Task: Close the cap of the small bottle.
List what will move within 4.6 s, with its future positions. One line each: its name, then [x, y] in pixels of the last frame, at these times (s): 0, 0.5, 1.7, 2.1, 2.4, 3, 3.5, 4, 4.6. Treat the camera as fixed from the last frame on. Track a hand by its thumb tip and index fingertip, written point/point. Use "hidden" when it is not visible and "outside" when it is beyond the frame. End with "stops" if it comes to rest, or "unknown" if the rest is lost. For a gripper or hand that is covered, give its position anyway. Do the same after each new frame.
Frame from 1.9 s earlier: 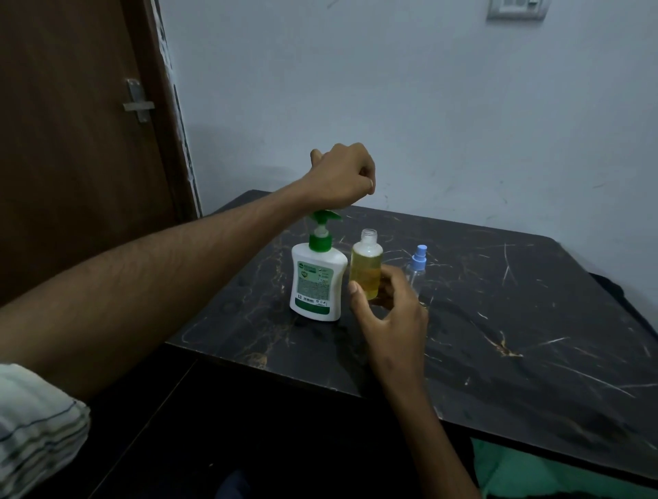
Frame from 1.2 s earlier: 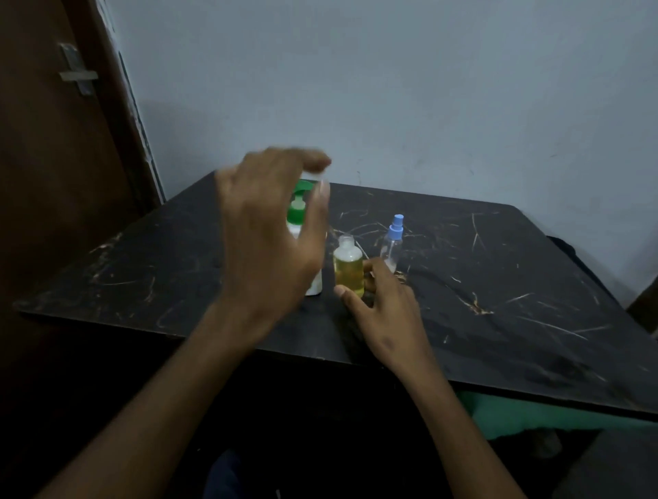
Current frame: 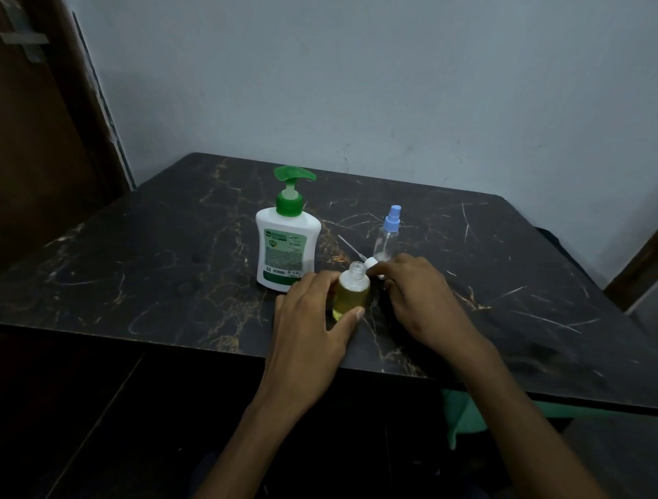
small bottle of yellow liquid: [352, 293] [352, 294] [349, 297] [350, 297] [351, 297] [349, 298] [351, 296] [350, 296] [390, 299]
white spray cap: [371, 264] [467, 230] [359, 258] [359, 259] [360, 252] [357, 259] [363, 252] [360, 255] [404, 261]
right hand: [391, 283]/[366, 272] [468, 227]/[470, 222] [363, 260]/[351, 257] [364, 266]/[360, 258] [332, 265]/[376, 251] [356, 269]/[354, 261] [336, 265]/[378, 256] [326, 251]/[376, 250] [383, 275]/[400, 273]

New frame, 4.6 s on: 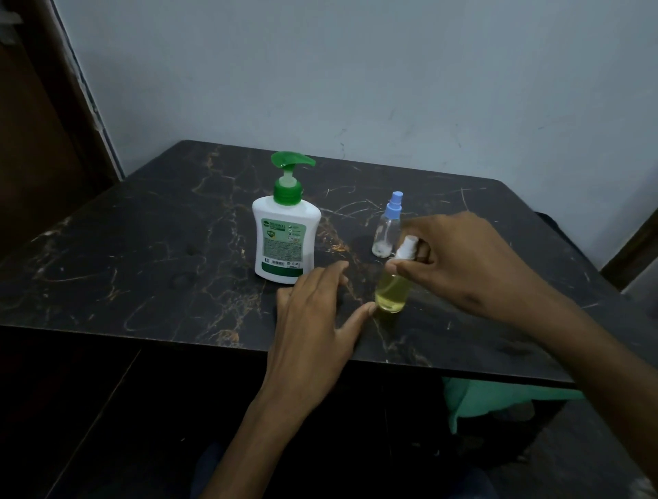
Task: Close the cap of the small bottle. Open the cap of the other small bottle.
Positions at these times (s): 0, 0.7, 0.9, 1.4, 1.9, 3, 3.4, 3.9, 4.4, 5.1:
small bottle of yellow liquid: [394, 288] [430, 273] stops
white spray cap: [407, 249] [442, 240] stops
small clear bottle: [386, 237] [386, 237] [386, 237] [376, 247] [345, 302] [342, 298] [342, 298] [344, 293] [334, 287] [336, 287]
blue spray cap: [394, 205] [394, 205] [394, 205] [384, 212] [358, 259] [352, 255] [353, 262] [382, 200] hidden hidden
left hand: [373, 303]/[350, 264] [375, 307]/[351, 267] [375, 306]/[351, 267] [374, 305]/[352, 269] [365, 299]/[352, 283] [365, 296]/[350, 285] [365, 296]/[349, 287] [369, 298]/[354, 288] [353, 289]/[341, 283] [355, 288]/[344, 285]
right hand: [385, 264]/[403, 262] [410, 224]/[432, 202] [387, 211]/[393, 179] [383, 219]/[382, 218] [331, 271]/[364, 271] [331, 267]/[358, 260] [369, 262]/[340, 276] [369, 219]/[369, 225] [350, 258]/[354, 239] [377, 260]/[382, 248]

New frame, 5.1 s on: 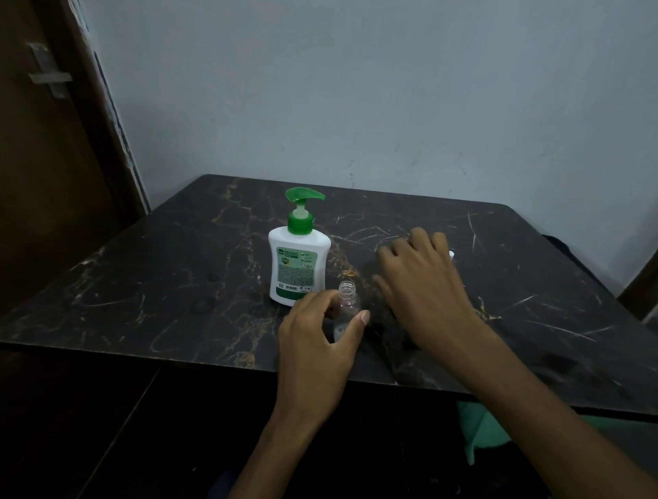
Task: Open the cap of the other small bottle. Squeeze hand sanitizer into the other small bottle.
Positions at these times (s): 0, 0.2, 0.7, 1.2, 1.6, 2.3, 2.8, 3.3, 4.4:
small clear bottle: [345, 310] [347, 306] [353, 284] [342, 235] [341, 234] [344, 240] stops
left hand: [364, 311]/[353, 308] [363, 309]/[353, 303] [320, 264]/[315, 244] [302, 155]/[304, 159] [309, 163]/[310, 172] [315, 176]/[321, 183] [318, 180]/[323, 192] [320, 180]/[326, 185] [325, 185]/[330, 192]
right hand: [385, 284]/[389, 273] [367, 335]/[364, 303] [342, 303]/[352, 277] [336, 248]/[346, 218] [335, 246]/[346, 220] [344, 263]/[356, 225] [340, 264]/[352, 246] [344, 262]/[349, 250] [346, 265]/[351, 243]

